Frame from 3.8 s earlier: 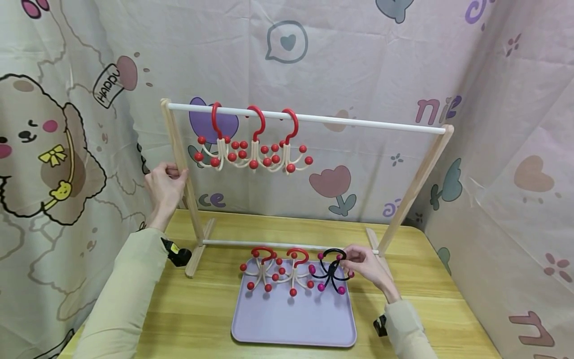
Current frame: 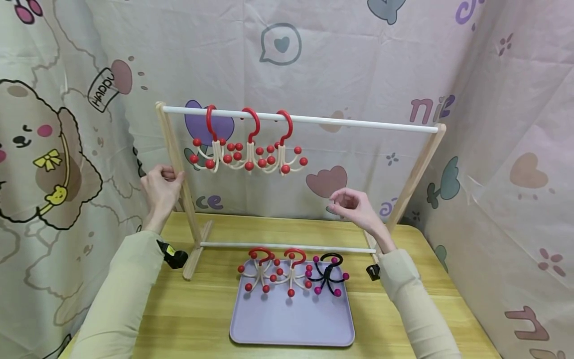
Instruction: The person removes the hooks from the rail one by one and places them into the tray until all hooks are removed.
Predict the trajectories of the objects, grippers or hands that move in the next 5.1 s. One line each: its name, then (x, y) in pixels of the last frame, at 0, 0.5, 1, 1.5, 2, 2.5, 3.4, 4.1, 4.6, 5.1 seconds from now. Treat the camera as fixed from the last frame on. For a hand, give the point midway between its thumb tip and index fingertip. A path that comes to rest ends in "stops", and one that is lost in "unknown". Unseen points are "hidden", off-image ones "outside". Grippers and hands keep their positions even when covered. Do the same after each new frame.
red and cream multi-arm hook: (282, 151) (282, 151) (282, 151) (282, 151) (281, 151) (282, 151) (287, 150) (294, 146) (297, 146) (304, 157)
right hand: (326, 206) (318, 175) (303, 153) (290, 139) (282, 133) (282, 131) (288, 130) (297, 128) (303, 130) (313, 145)

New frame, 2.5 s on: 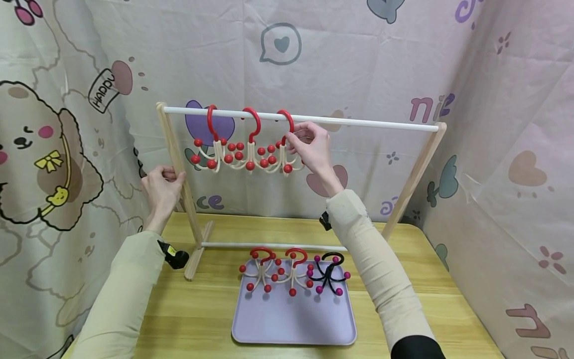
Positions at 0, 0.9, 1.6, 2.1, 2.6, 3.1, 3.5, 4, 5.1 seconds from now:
red and cream multi-arm hook: (283, 151) (288, 149) (294, 146) (298, 146) (305, 157) (305, 185) (302, 207) (292, 236) (260, 291)
right hand: (283, 131) (289, 130) (298, 128) (304, 130) (314, 144) (315, 172) (312, 198) (302, 226) (266, 283)

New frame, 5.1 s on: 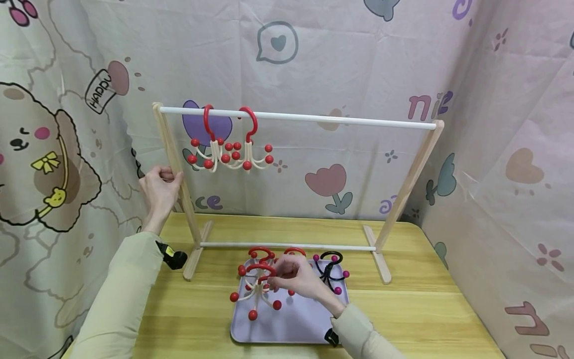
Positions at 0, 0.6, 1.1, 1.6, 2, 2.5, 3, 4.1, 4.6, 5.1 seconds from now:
red and cream multi-arm hook: (258, 290) (254, 302) stops
right hand: (264, 283) (258, 294) (256, 296) (254, 298) (254, 298) (255, 296) (255, 290) (263, 253) (266, 232) (269, 210)

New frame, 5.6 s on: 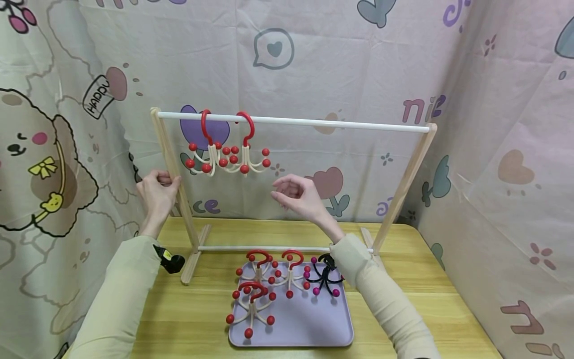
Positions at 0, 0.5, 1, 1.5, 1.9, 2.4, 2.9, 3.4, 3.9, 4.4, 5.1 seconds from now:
red and cream multi-arm hook: (246, 152) (246, 152) (246, 152) (246, 152) (246, 152) (246, 151) (246, 151) (247, 151) (248, 150) (250, 146) (257, 141)
right hand: (267, 192) (264, 171) (260, 153) (254, 143) (248, 137) (243, 134) (242, 134) (243, 134) (245, 132) (248, 129) (257, 124)

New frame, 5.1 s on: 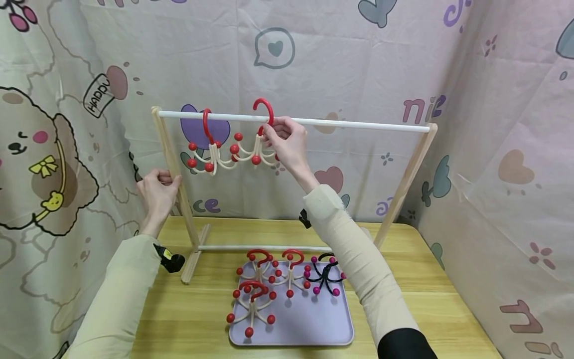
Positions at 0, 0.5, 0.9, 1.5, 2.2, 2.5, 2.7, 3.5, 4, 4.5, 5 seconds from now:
red and cream multi-arm hook: (258, 141) (264, 149) (273, 174) (282, 209) (290, 247) (292, 260) (293, 269) (292, 293) (291, 301) (290, 305) (290, 306)
right hand: (258, 124) (266, 134) (277, 161) (288, 200) (296, 239) (300, 253) (300, 262) (296, 289) (296, 295) (294, 299) (293, 302)

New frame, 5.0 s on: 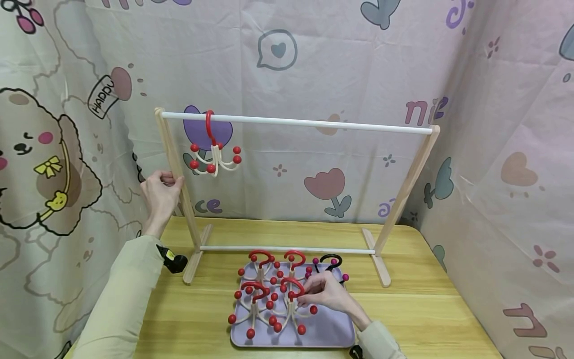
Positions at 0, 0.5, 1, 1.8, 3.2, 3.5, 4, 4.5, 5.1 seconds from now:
right hand: (294, 303) (295, 304) (296, 304) (296, 304) (298, 285) (298, 273) (297, 257) (292, 240) (285, 216)

